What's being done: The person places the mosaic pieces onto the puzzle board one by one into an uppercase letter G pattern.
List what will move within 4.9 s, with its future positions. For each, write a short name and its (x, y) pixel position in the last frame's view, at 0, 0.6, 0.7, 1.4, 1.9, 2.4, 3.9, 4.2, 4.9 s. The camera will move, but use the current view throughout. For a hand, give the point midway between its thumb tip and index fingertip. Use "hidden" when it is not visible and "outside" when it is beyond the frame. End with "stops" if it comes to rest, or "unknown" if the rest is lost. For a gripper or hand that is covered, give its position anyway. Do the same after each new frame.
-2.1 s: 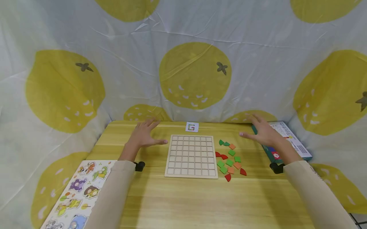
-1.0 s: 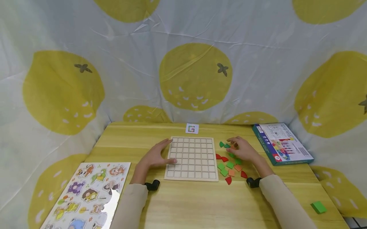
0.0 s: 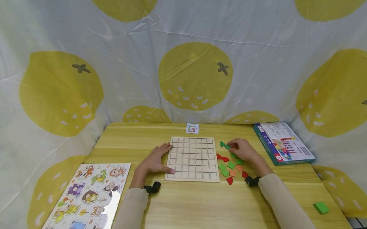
dark green quarter-circle mosaic piece: (228, 147) (226, 148) (226, 148) (223, 147) (208, 146) (192, 145) (181, 145) stops
right hand: (225, 148) (223, 149) (223, 149) (221, 148) (206, 147) (189, 146) (180, 145) (185, 144) (212, 148)

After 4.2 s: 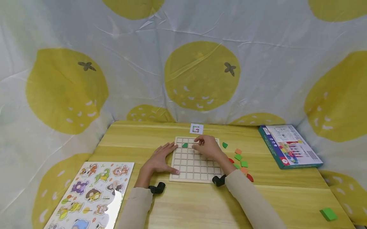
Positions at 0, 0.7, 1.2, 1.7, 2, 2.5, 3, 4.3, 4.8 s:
light green square mosaic piece: (238, 157) (238, 157) (238, 157) (239, 156) (239, 156) (239, 155) (232, 149) (196, 146) (192, 145)
right hand: (189, 145) (217, 150) (232, 155) (236, 158) (237, 159) (237, 157) (230, 152) (193, 147) (188, 146)

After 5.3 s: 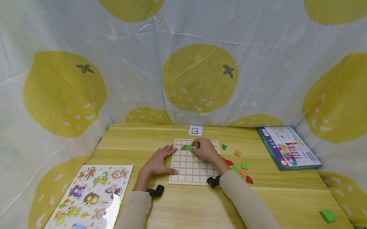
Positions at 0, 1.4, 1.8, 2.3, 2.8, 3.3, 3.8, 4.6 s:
orange square mosaic piece: (237, 153) (237, 153) (237, 153) (238, 153) (238, 152) (235, 151) (224, 148) (202, 148)
right hand: (187, 148) (223, 150) (232, 151) (235, 153) (236, 154) (233, 152) (222, 149) (199, 149)

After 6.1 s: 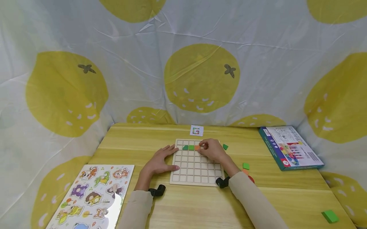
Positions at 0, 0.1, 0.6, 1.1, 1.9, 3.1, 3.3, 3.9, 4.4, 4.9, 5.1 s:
dark green quarter-circle mosaic piece: (225, 147) (225, 147) (225, 147) (225, 147) (226, 147) (228, 150) (227, 149) (215, 146) (207, 147) (204, 147) (203, 147)
right hand: (195, 148) (195, 148) (207, 148) (219, 146) (223, 147) (224, 151) (224, 151) (211, 149) (203, 149) (199, 149) (199, 149)

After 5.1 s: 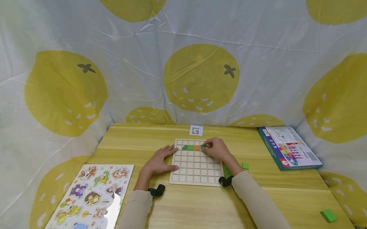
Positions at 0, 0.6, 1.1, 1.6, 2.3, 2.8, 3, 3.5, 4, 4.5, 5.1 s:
light green square mosaic piece: (245, 166) (245, 166) (245, 166) (245, 166) (245, 166) (245, 166) (245, 166) (246, 166) (246, 164) (240, 159) (227, 153)
right hand: (198, 149) (198, 149) (198, 149) (200, 149) (216, 152) (230, 159) (237, 161) (244, 167) (244, 166) (239, 160) (225, 155)

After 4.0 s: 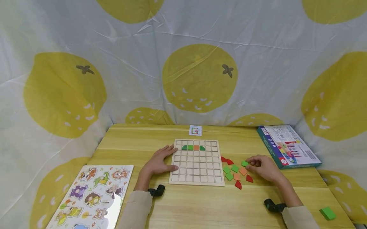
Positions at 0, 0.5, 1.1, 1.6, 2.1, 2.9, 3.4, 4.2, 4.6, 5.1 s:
light green square mosaic piece: (245, 163) (239, 158) (226, 152) (211, 150) (198, 152) (186, 153) stops
right hand: (243, 165) (238, 159) (224, 155) (209, 152) (195, 153) (182, 153) (180, 153) (181, 153) (191, 151) (208, 153)

